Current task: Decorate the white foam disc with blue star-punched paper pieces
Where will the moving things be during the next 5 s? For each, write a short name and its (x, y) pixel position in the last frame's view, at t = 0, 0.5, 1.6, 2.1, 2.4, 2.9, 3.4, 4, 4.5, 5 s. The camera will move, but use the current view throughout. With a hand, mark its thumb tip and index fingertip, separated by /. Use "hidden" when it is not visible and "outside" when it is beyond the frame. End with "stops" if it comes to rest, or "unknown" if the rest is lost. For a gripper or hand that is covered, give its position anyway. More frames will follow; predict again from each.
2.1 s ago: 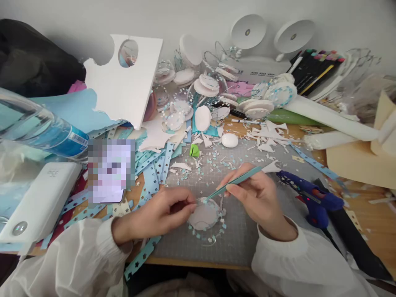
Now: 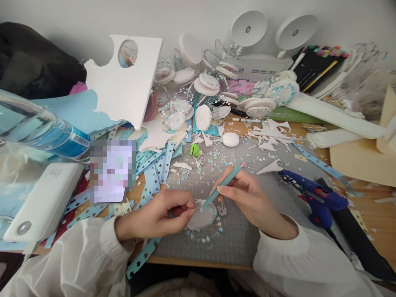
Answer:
teal tweezers: (222, 187) (224, 178) (227, 168) (224, 169) (223, 171) (234, 169) (229, 178) (225, 183) (227, 186) (232, 170)
left hand: (191, 211)/(186, 220) (191, 212)/(185, 220) (103, 192)/(114, 183) (85, 196)/(103, 187) (172, 192)/(177, 200) (192, 205)/(184, 210) (193, 209)/(185, 220) (191, 210)/(181, 222) (192, 207)/(182, 218) (191, 205)/(179, 214)
right hand: (219, 188)/(222, 189) (226, 174)/(230, 177) (225, 166)/(233, 168) (225, 166)/(233, 169) (226, 165)/(233, 168) (232, 170)/(233, 166) (224, 181)/(227, 173) (217, 190)/(222, 182) (220, 191)/(224, 185) (232, 169)/(232, 167)

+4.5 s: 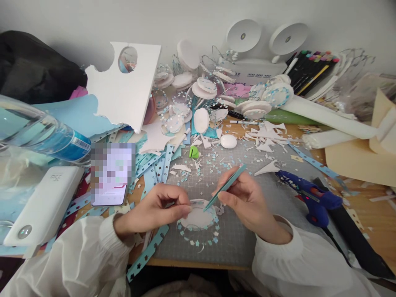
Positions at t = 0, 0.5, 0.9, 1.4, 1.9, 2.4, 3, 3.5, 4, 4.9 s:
teal tweezers: (225, 186) (230, 171) (225, 171) (224, 169) (225, 168) (225, 170) (226, 169) (237, 173) (234, 183) (235, 169)
left hand: (192, 207)/(181, 219) (191, 206)/(179, 215) (180, 202)/(177, 202) (100, 169)/(110, 162) (101, 159)/(120, 150) (110, 163)/(121, 156) (68, 164)/(98, 149) (173, 175)/(182, 174) (181, 184)/(189, 181) (126, 169)/(102, 165)
right hand: (218, 192)/(223, 185) (230, 170)/(230, 168) (225, 170)/(227, 169) (225, 166)/(232, 171) (226, 166)/(229, 166) (227, 167)/(234, 168) (226, 167)/(234, 169) (231, 175)/(237, 171) (230, 184)/(237, 182) (229, 171)/(239, 168)

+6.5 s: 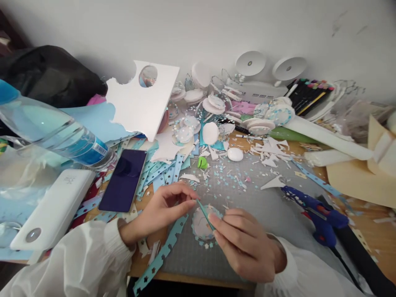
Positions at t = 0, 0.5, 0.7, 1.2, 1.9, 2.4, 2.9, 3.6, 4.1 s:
teal tweezers: (207, 216) (238, 239) (237, 212) (228, 204) (229, 214) (230, 219) (241, 201) (229, 207) (235, 206)
left hand: (198, 201)/(198, 202) (198, 206)/(199, 209) (200, 211)/(201, 215) (199, 217)/(202, 221) (194, 204)/(199, 203) (194, 203)/(196, 205) (197, 209)/(198, 212) (200, 222)/(200, 224) (197, 213)/(202, 207)
right hand: (218, 232)/(217, 251) (224, 230)/(222, 228) (226, 219)/(233, 211) (227, 208)/(230, 204) (219, 220)/(230, 212) (216, 223)/(225, 218) (235, 201)/(243, 200) (223, 207)/(231, 208) (227, 203)/(239, 213)

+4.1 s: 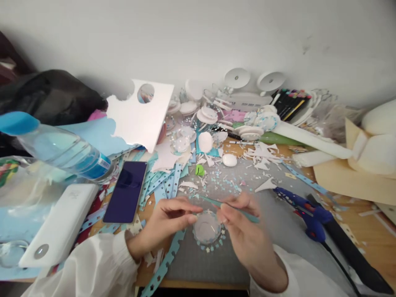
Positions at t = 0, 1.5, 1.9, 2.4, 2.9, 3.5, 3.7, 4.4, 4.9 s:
teal tweezers: (230, 209) (192, 215) (195, 205) (194, 209) (192, 217) (190, 219) (192, 217) (190, 247) (231, 262)
blue hot glue gun: (308, 210) hidden (311, 203) (250, 192) (248, 202) (248, 203) (282, 195) (301, 209) (301, 209)
left hand: (198, 217)/(202, 212) (192, 220)/(174, 241) (197, 208)/(181, 222) (195, 211)/(177, 225) (196, 219)/(178, 228) (196, 218)/(178, 229) (197, 217)/(182, 234) (197, 212)/(201, 232) (213, 211)/(208, 236)

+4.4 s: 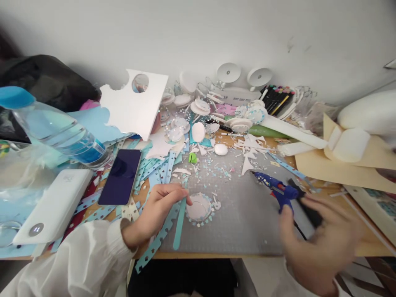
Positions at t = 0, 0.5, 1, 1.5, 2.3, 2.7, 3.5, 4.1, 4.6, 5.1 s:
teal tweezers: (181, 218) (214, 222) (225, 168) (214, 176) stops
left hand: (187, 189)/(191, 206) (201, 185)/(196, 208) (194, 196)/(190, 202) (194, 199)/(188, 207) stops
right hand: (272, 208)/(281, 200) (213, 209)/(202, 208) (221, 168)/(222, 170) (211, 178)/(212, 180) (209, 178)/(208, 179) stops

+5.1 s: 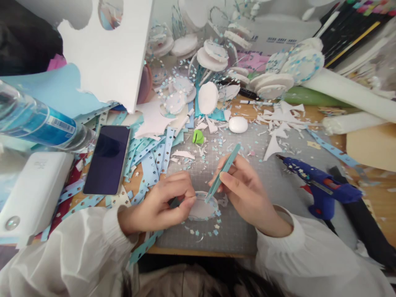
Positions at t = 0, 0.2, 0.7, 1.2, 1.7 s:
teal tweezers: (223, 172) (221, 172) (220, 173) (232, 173) (225, 167)
white foam disc with star-covered wire: (202, 208) (203, 206) (204, 206) (201, 203) (202, 199)
left hand: (193, 199)/(186, 209) (193, 201)/(186, 211) (195, 200)/(190, 210) (195, 194)/(187, 206) (192, 187)/(184, 201)
right hand: (220, 174)/(220, 170) (219, 171)/(219, 169) (217, 171)/(218, 170) (223, 179)/(224, 176) (225, 164)/(223, 163)

